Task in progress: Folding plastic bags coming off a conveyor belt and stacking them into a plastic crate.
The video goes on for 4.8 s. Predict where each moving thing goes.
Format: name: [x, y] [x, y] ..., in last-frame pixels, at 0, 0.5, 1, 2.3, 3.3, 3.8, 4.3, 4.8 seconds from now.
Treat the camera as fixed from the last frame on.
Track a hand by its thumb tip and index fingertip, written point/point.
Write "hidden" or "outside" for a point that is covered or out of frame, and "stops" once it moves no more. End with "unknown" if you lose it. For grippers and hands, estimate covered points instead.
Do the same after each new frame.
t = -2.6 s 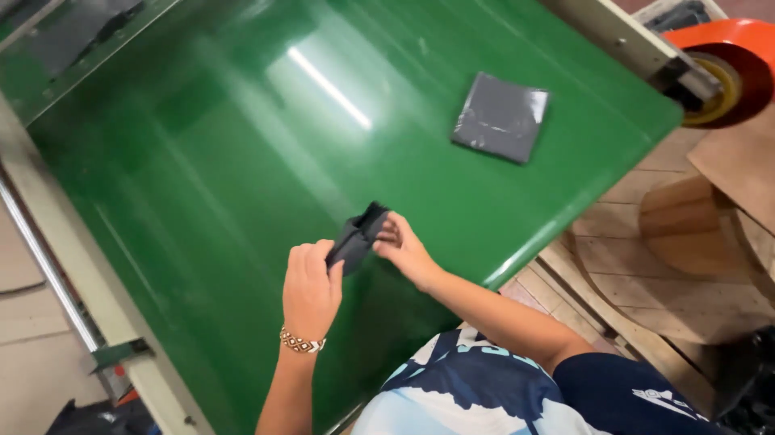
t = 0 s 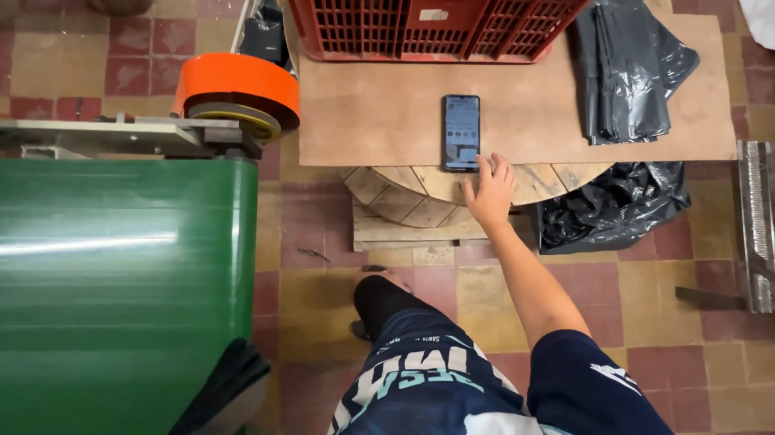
folded black plastic bag: hidden hidden [330, 292] outside hidden hidden hidden hidden
right hand: [467, 180]/[478, 158] [467, 181]/[471, 161] [437, 212]/[431, 182] outside [486, 186]/[479, 173] [481, 133]/[467, 123] [462, 183]/[455, 184] [427, 214]/[421, 214]

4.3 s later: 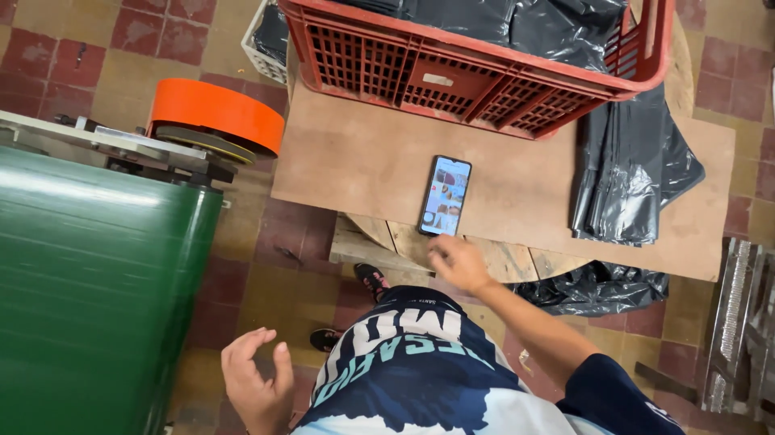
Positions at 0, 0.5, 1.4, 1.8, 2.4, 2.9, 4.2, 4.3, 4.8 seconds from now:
left hand: [277, 343]/[266, 333] [270, 365]/[259, 355] outside [154, 434]/[149, 421] [35, 431]/[23, 425] outside outside outside outside
right hand: [435, 254]/[429, 251] [389, 285]/[383, 282] [198, 427]/[154, 422] [175, 332]/[131, 340] [107, 262]/[76, 265] outside outside outside [2, 356]/outside

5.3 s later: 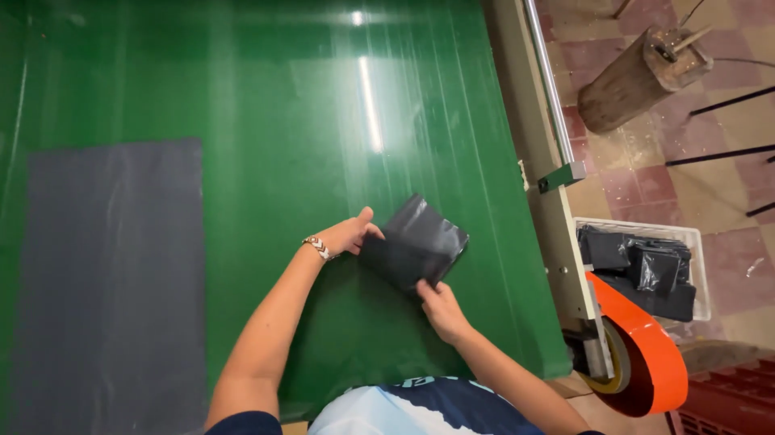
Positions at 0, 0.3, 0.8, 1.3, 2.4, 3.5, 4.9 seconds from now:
black plastic bag: [111, 290] [111, 290] [111, 290] [146, 282] [195, 233] [160, 249] [208, 267]
left hand: [366, 206]/[380, 238] [400, 229]/[382, 232] [301, 385]/[277, 342] outside [66, 166]/[66, 165] [38, 247]/[30, 232] [148, 257]/[133, 253]
right hand: [419, 284]/[414, 290] [444, 258]/[426, 255] [341, 370]/[335, 352] outside [181, 165]/[191, 143] [177, 274]/[159, 277] [204, 285]/[200, 286]

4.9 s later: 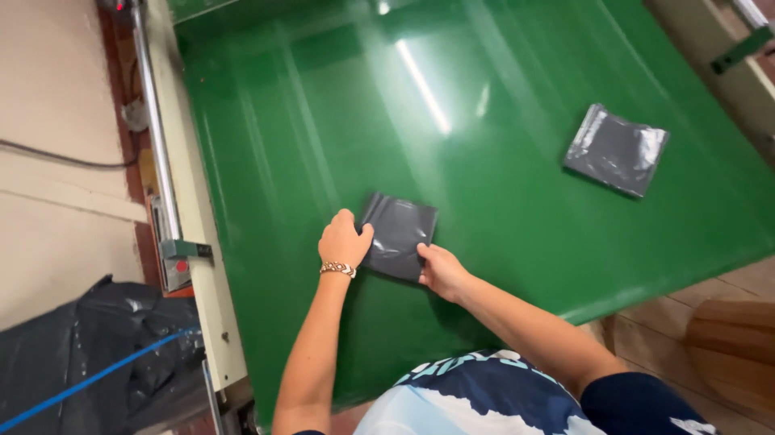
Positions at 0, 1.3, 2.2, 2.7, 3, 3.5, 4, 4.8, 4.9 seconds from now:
black plastic bag: [397, 237] [597, 152] [711, 301] outside outside outside stops
left hand: [370, 227]/[354, 228] [580, 134]/[569, 130] [723, 275]/[748, 256] [696, 349]/[695, 347] [759, 366]/[763, 367] outside/[772, 369] outside [736, 374]/[734, 369] [706, 368]/[702, 364]
right hand: [416, 244]/[410, 247] [630, 153]/[641, 142] [731, 290]/[736, 275] outside outside outside outside outside outside

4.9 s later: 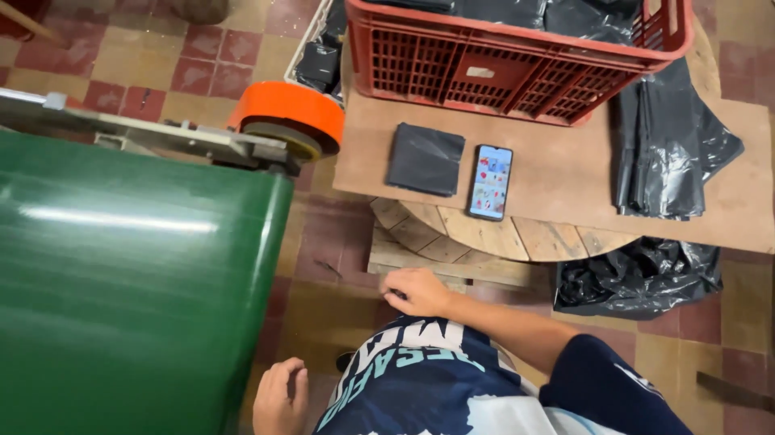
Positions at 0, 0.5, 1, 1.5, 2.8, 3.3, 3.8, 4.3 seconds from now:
black plastic bag: hidden hidden outside outside outside outside [39, 327] [36, 311]
left hand: [300, 370]/[302, 364] outside outside outside [111, 405]/[90, 413] [154, 313]/[114, 301] [117, 327]/[118, 317] [221, 331]/[203, 313]
right hand: [389, 294]/[387, 296] [315, 384]/[312, 384] [250, 405]/[251, 405] [227, 421]/[225, 419] [232, 359]/[227, 355] [241, 348]/[228, 341] [210, 350]/[202, 336] [243, 259]/[230, 241]

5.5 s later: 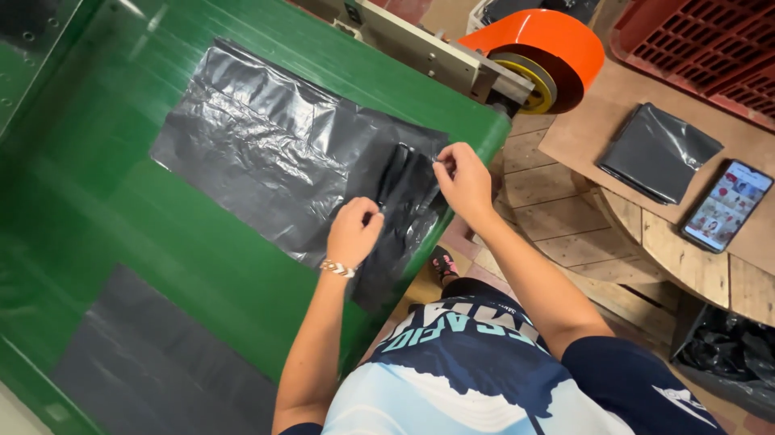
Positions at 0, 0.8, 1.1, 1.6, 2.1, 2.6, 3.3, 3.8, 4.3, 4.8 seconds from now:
black plastic bag: [303, 167] [295, 178] [296, 170] [299, 169] [305, 172] [302, 173] [278, 186] [250, 184] [236, 140] [234, 128]
left hand: [379, 216]/[375, 214] [297, 181]/[294, 181] [356, 214]/[355, 212] [390, 219]/[379, 207] [349, 198]/[333, 196] [387, 216]/[379, 206] [374, 196]/[347, 164] [300, 171]/[301, 150] [206, 176]/[229, 185] [234, 138]/[228, 136]
right hand: [436, 167]/[441, 161] [364, 260]/[375, 255] [349, 270]/[362, 266] [364, 285]/[376, 280] [382, 252]/[383, 246] [359, 278]/[373, 283] [410, 188]/[430, 173] [346, 155]/[338, 113] [230, 46]/[238, 59] [251, 78]/[256, 53]

